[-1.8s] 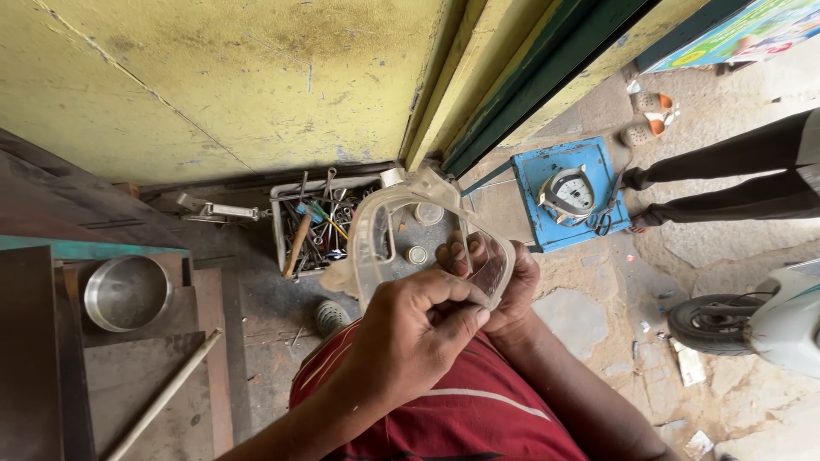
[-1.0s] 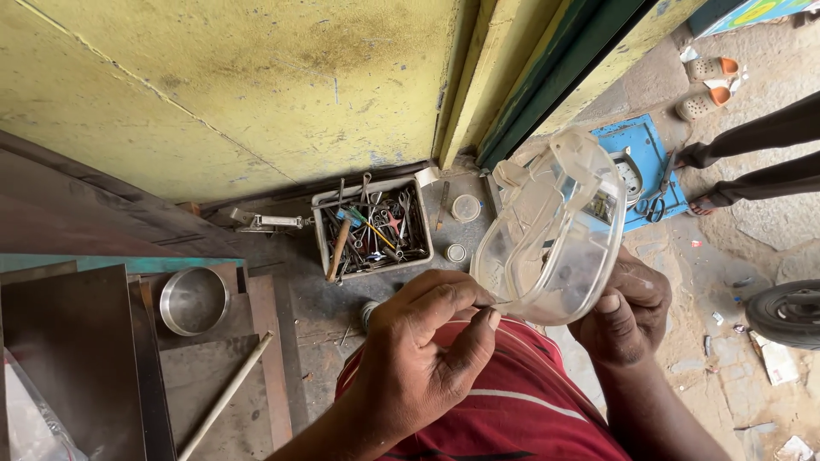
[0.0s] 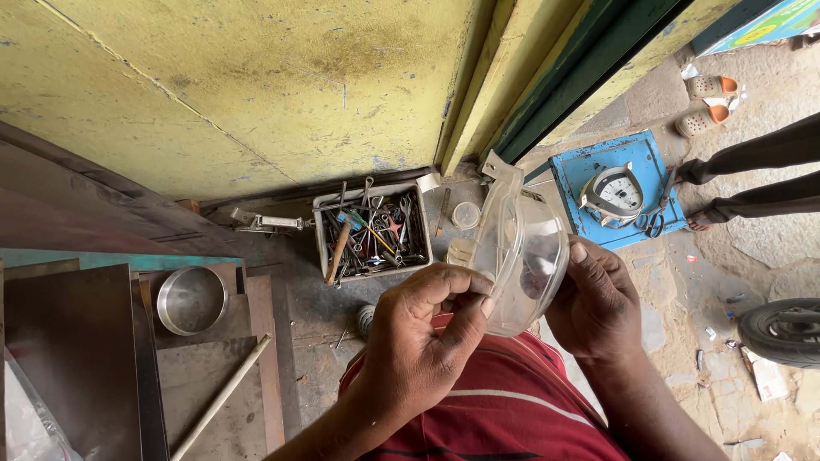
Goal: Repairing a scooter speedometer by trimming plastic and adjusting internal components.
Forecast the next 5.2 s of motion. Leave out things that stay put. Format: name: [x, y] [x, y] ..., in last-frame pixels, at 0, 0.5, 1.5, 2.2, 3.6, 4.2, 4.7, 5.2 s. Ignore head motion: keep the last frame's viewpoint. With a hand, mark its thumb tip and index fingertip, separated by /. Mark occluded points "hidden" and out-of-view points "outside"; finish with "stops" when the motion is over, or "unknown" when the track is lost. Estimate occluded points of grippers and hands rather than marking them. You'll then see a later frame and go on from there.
clear plastic speedometer cover: [518, 250] [509, 253] [464, 260] [502, 262] [487, 270] [463, 272] [476, 265] [471, 207]
left hand: [487, 305]/[489, 293] [488, 301]/[489, 295] [542, 323]/[543, 318] [521, 307]/[530, 302] [500, 294]/[516, 253] [523, 299]/[537, 274] [514, 303]/[543, 270] [504, 298]/[495, 284]
right hand: [582, 251]/[552, 247] [574, 248]/[540, 245] [535, 255]/[509, 252] [562, 229]/[536, 222] [525, 228]/[503, 229] [514, 225]/[490, 232] [511, 222]/[489, 221] [500, 214]/[478, 212]

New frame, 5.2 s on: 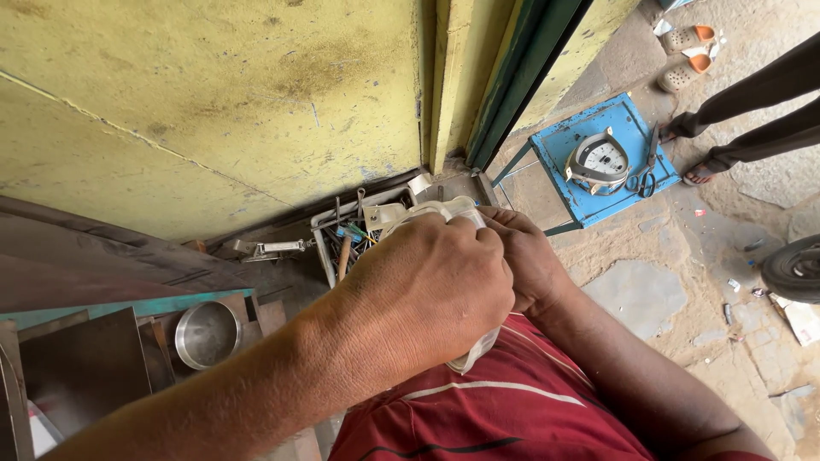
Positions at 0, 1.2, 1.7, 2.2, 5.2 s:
clear plastic speedometer cover: [442, 215] hidden hidden hidden [480, 301]

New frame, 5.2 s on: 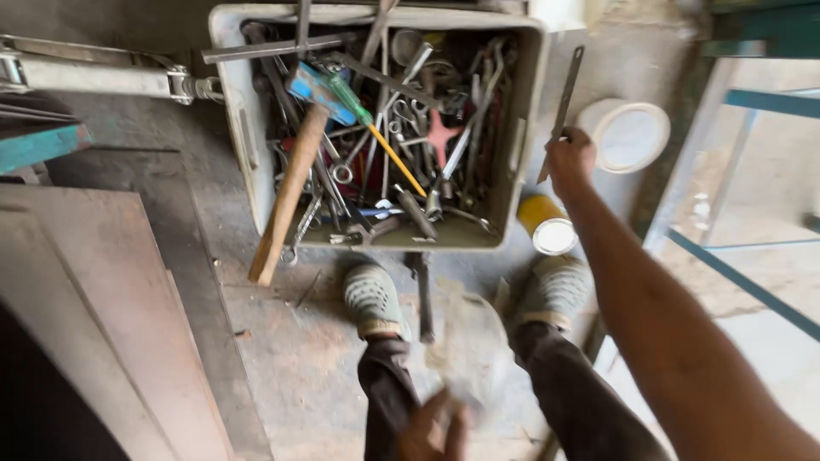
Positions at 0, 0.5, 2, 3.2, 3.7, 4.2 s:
clear plastic speedometer cover: [466, 346] outside hidden hidden outside outside
flat metal file blade: [561, 115] outside hidden hidden hidden outside
left hand: [455, 429]/[454, 408] outside unknown
right hand: [557, 151]/[556, 145] outside unknown

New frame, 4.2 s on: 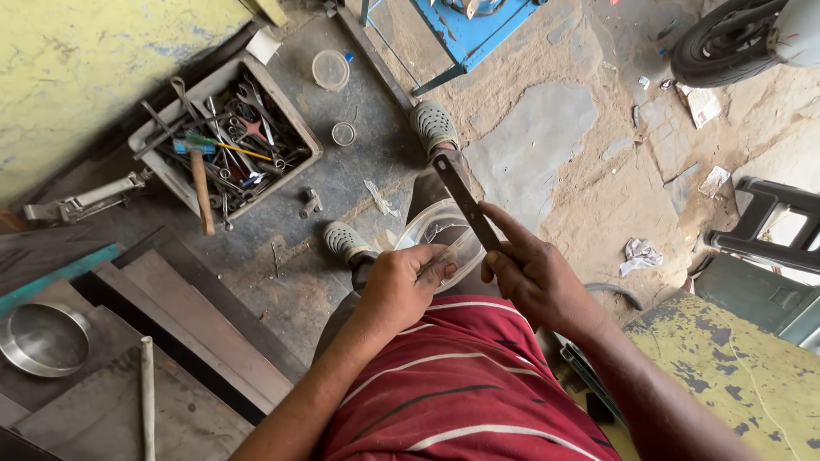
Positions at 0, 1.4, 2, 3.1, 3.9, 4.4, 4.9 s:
clear plastic speedometer cover: [442, 243] [463, 249] [437, 238] [441, 245] stops
flat metal file blade: [473, 215] [527, 208] [484, 203] [489, 237] [481, 235] stops
left hand: [453, 265]/[448, 253] [450, 273]/[457, 262] [450, 269]/[449, 258] [454, 268]/[452, 265] [459, 269]/[455, 267] [447, 277]/[455, 262] [455, 269]/[453, 269]
right hand: [494, 259]/[486, 202] [515, 224]/[505, 214] [495, 246]/[495, 205] [504, 271]/[502, 225] [496, 271]/[494, 231] [498, 271]/[493, 227] [494, 273]/[488, 228]

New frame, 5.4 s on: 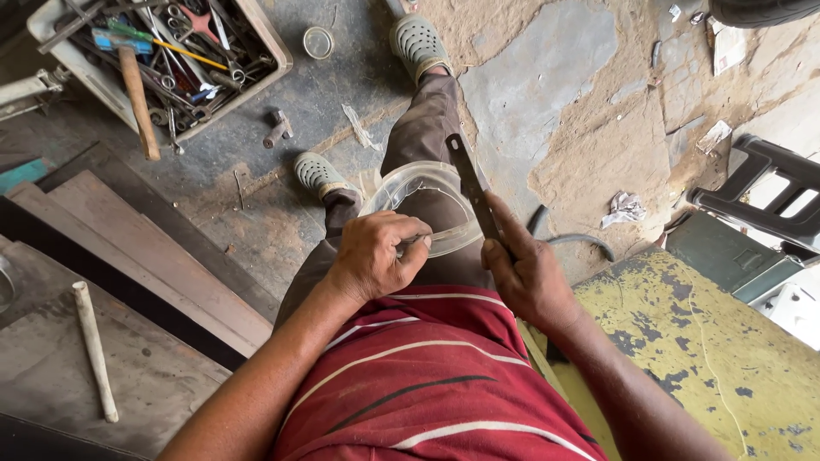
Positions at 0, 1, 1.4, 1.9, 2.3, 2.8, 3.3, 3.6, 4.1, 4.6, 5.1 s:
flat metal file blade: [475, 196] [467, 198] [467, 196] [478, 192] [470, 195] [467, 211] [471, 204] [471, 206] [467, 207] [467, 208] [477, 233]
left hand: [428, 237]/[427, 239] [438, 240]/[436, 237] [437, 240]/[436, 237] [436, 240]/[436, 236] [438, 241]/[437, 236] [441, 238]/[436, 238] [451, 234]/[430, 235] [451, 235]/[434, 236] [453, 235]/[435, 233] [448, 238]/[438, 237] [455, 264]/[458, 250]
right hand: [493, 244]/[496, 192] [482, 245]/[484, 194] [481, 245]/[484, 194] [487, 241]/[494, 189] [486, 243]/[488, 191] [487, 257]/[484, 206] [488, 250]/[490, 200] [485, 253]/[487, 203] [479, 254]/[482, 202] [481, 257]/[481, 207] [490, 280]/[493, 235]

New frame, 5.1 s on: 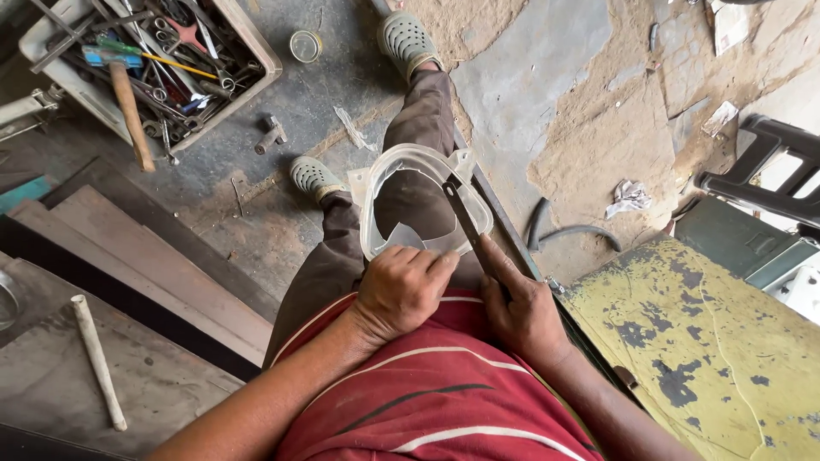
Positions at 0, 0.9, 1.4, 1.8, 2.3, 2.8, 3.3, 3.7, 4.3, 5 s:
clear plastic speedometer cover: [423, 205] [414, 203] [418, 207] [418, 215] [416, 208] [420, 202] [409, 202] [409, 204] [409, 195] [420, 193]
flat metal file blade: [471, 234] [474, 230] [465, 216] [480, 219] [467, 212] [463, 210] [446, 219] [448, 214] [453, 207] [476, 207]
left hand: [450, 265]/[452, 252] [441, 244]/[439, 246] [439, 238]/[438, 246] [446, 235]/[449, 235] [453, 230]/[443, 235] [466, 224]/[440, 235] [456, 227]/[418, 236] [456, 234]/[427, 235] [426, 233]/[426, 233] [446, 219]/[443, 216]
right hand: [487, 281]/[488, 236] [487, 275]/[484, 227] [481, 269]/[476, 223] [494, 246]/[494, 202] [479, 252]/[481, 207] [475, 258]/[478, 210] [461, 282]/[461, 233] [464, 263]/[464, 216] [461, 245]/[465, 196] [481, 255]/[495, 208]

